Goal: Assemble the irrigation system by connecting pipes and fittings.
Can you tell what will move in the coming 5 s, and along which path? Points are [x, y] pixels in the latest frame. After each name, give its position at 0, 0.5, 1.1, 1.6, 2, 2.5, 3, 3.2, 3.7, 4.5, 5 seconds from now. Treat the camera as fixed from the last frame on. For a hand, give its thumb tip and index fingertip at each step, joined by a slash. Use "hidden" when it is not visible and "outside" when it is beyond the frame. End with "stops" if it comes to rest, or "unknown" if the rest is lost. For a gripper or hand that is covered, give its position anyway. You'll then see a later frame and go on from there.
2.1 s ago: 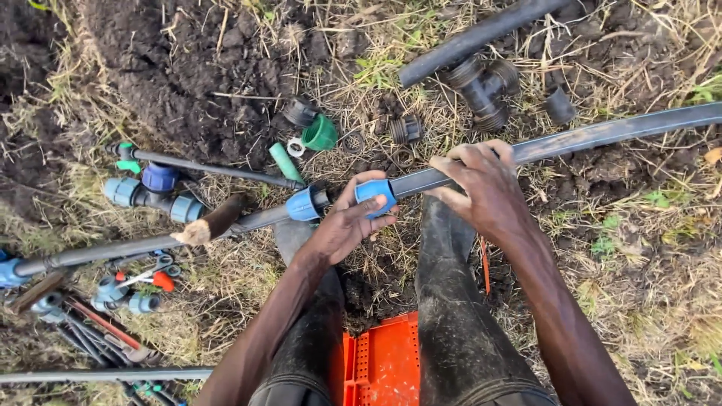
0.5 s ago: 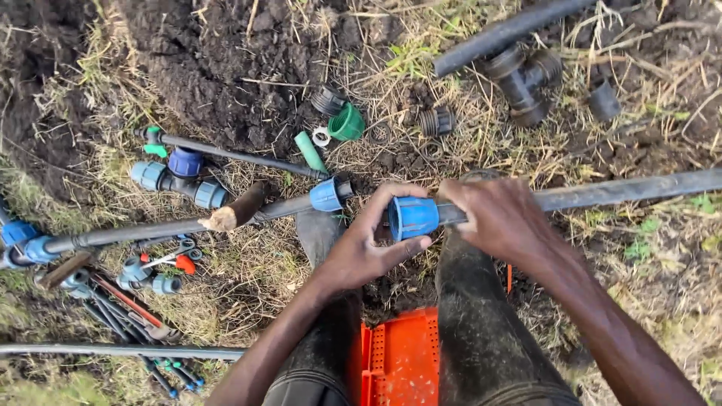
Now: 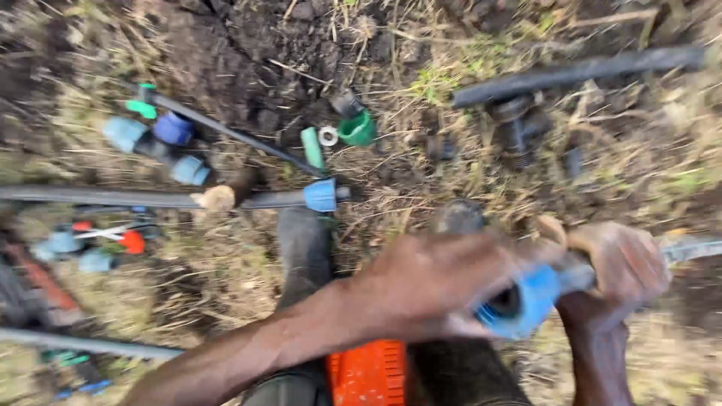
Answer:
long black pipe with blue stripe: [677, 250] outside outside [623, 224] [559, 226] [560, 222] [550, 214] [544, 211] [543, 207] [543, 224] [545, 231]
blue compression nut: [521, 302] [691, 403] outside [457, 225] [394, 222] [407, 222] [410, 213] [411, 209] [414, 212] [417, 237] [418, 241]
left hand: [511, 312]/[547, 246] [637, 377]/outside outside [458, 257]/[468, 209] [407, 250]/[400, 211] [422, 255]/[416, 211] [416, 247]/[415, 196] [410, 239]/[409, 188] [404, 237]/[399, 188] [415, 272]/[419, 218] [404, 262]/[419, 225]
right hand: [527, 214]/[563, 244] [607, 190]/[637, 195] [566, 237]/[599, 215] [500, 196]/[505, 215] [447, 238]/[453, 224] [451, 238]/[463, 228] [460, 229]/[465, 220] [461, 230]/[463, 219] [454, 231]/[457, 203] [458, 237]/[453, 226] [455, 247]/[453, 228]

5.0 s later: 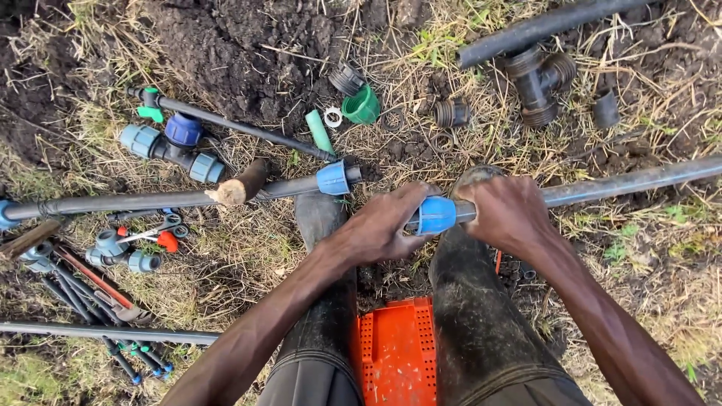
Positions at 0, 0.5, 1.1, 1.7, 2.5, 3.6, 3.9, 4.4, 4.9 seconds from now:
long black pipe with blue stripe: [575, 193] [564, 178] [555, 155] [559, 157] [544, 165] [543, 170] [544, 167] [539, 159] [523, 150]
blue compression nut: [435, 215] [436, 196] [431, 166] [432, 171] [435, 181] [436, 187] [433, 187] [422, 174] [403, 141]
black rubber O-ring: [443, 140] [443, 140] [443, 140] [473, 154] [411, 183] [407, 188] [405, 188] [396, 176] [376, 141]
left hand: [422, 238]/[435, 199] [434, 223]/[440, 169] [414, 194]/[415, 151] [402, 170]/[411, 162] [400, 179]/[403, 178] [400, 192]/[408, 168] [406, 200]/[404, 171] [395, 189]/[395, 169] [372, 157]/[372, 143]
right hand: [477, 218]/[474, 199] [466, 212]/[459, 191] [458, 139]/[465, 137] [481, 152]/[499, 140] [426, 202]/[431, 157] [448, 199]/[448, 175] [446, 195]/[448, 174] [430, 177]/[432, 167] [417, 153]/[413, 135]

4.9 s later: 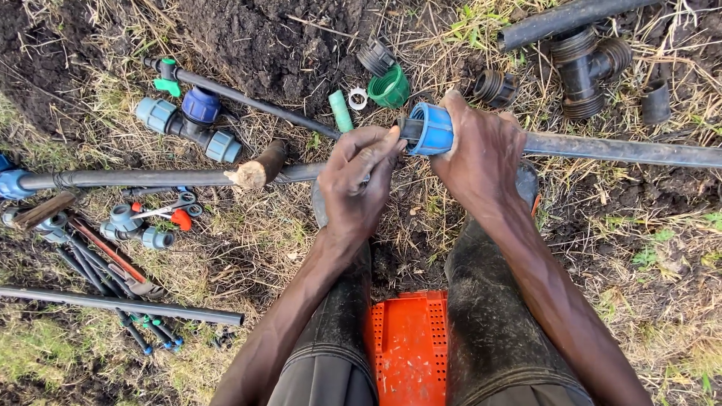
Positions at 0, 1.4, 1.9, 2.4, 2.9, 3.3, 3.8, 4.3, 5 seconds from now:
long black pipe with blue stripe: [566, 145] [567, 175] [577, 177] [582, 178] [580, 177] [577, 180] [577, 180] [585, 181] [572, 156]
blue compression nut: [431, 130] [447, 173] [461, 179] [466, 183] [459, 180] [462, 181] [458, 178] [465, 181] [470, 148]
black rubber O-ring: [403, 129] [425, 171] [431, 177] [446, 183] [439, 181] [441, 182] [438, 179] hidden hidden
left hand: [397, 145]/[400, 131] [424, 195]/[427, 156] [428, 192]/[433, 160] [437, 201]/[441, 172] [432, 200]/[438, 170] [439, 195]/[442, 167] [435, 190]/[441, 166] [439, 191]/[446, 177] [439, 168]/[446, 134]
right hand: [446, 144]/[443, 123] [471, 182]/[454, 159] [484, 184]/[488, 173] [488, 189]/[490, 182] [477, 189]/[489, 178] [479, 190]/[489, 180] [479, 189]/[485, 175] [498, 191]/[494, 176] [566, 107]/[605, 89]

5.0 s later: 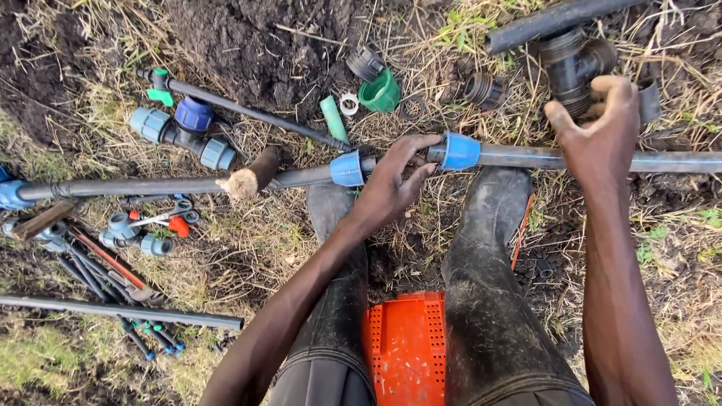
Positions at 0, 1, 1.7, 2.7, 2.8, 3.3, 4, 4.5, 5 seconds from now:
long black pipe with blue stripe: [558, 159] [587, 141] [584, 145] [612, 218] [620, 217] [620, 236] [612, 240] [547, 268] [552, 269]
blue compression nut: [459, 152] [468, 124] [458, 140] [460, 228] [458, 230] [453, 245] [451, 261] [464, 284] [478, 280]
black threaded tee fitting: [572, 70] [453, 164] [386, 132] [391, 230] [392, 234] [400, 252] [432, 262] [434, 294] [430, 304]
left hand: [430, 172]/[437, 139] [423, 151]/[439, 150] [384, 138]/[365, 128] [401, 258]/[374, 202] [400, 266]/[371, 206] [402, 280]/[368, 226] [424, 297]/[405, 235] [409, 319]/[431, 275] [400, 317]/[423, 279]
right hand: [554, 110]/[591, 92] [439, 195]/[472, 153] [493, 160]/[504, 138] [522, 222]/[500, 193] [527, 223]/[503, 192] [529, 244]/[501, 209] [524, 257]/[488, 220] [564, 273]/[545, 232] [574, 273]/[530, 250]

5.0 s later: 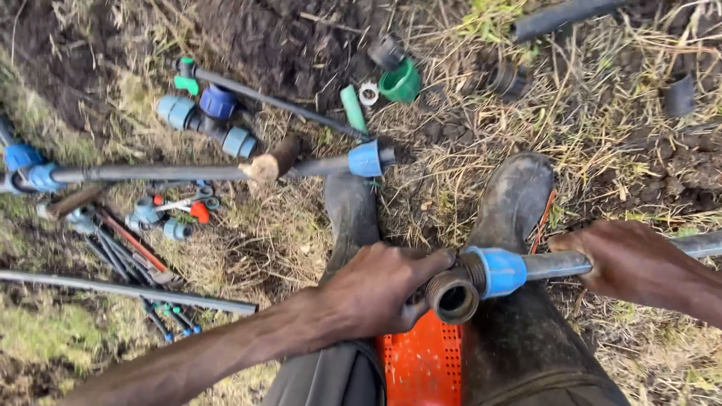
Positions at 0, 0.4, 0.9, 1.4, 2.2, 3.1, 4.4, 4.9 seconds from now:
long black pipe with blue stripe: [575, 263] [570, 265] [596, 239] [614, 228] [609, 200] [626, 195] outside outside
blue compression nut: [498, 272] [495, 272] [475, 257] [486, 234] [484, 226] [484, 233] [467, 218] [477, 224]
black threaded tee fitting: [453, 288] [435, 284] [420, 263] [434, 227] [434, 219] [446, 236] [428, 232] [437, 229]
left hand: [421, 301]/[445, 265] [404, 305]/[433, 261] [424, 293]/[428, 266] [447, 268]/[452, 221] [448, 248]/[452, 220] [446, 262]/[449, 229] [426, 252]/[430, 230] [443, 261]/[448, 231]
right hand: [599, 268]/[553, 243] [589, 275]/[551, 238] [570, 261]/[540, 222] [582, 241]/[554, 206] [489, 235]/[483, 203] [480, 264]/[457, 216] [474, 252]/[443, 214] [477, 265]/[447, 211]

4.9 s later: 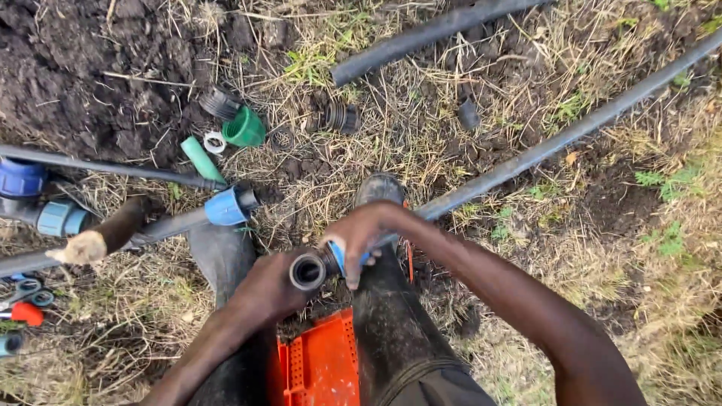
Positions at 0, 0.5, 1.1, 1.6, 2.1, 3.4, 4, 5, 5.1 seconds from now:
long black pipe with blue stripe: [536, 155] [456, 199] [444, 201] [439, 199] [431, 204] [430, 207] [435, 186] [500, 124] [506, 119]
blue compression nut: [343, 256] [339, 259] [336, 255] [327, 250] [321, 259] [312, 261] [323, 252] stops
black threaded tee fitting: [308, 271] [306, 274] [307, 275] [299, 266] [295, 280] [284, 278] [287, 267] [285, 260] [289, 261]
left hand: [319, 300]/[320, 270] [306, 303]/[309, 272] [299, 299]/[308, 264] [300, 296]/[303, 261] [293, 307]/[299, 270] [283, 311]/[289, 266] [311, 295]/[308, 267] [312, 289]/[306, 293] [317, 282]/[305, 286]
right hand: [349, 295]/[320, 249] [344, 283]/[321, 244] [344, 289]/[319, 247] [334, 285]/[310, 243] [331, 289]/[320, 264] [327, 288]/[296, 243] [342, 278]/[315, 235] [341, 257]/[314, 251] [335, 251]/[315, 247]

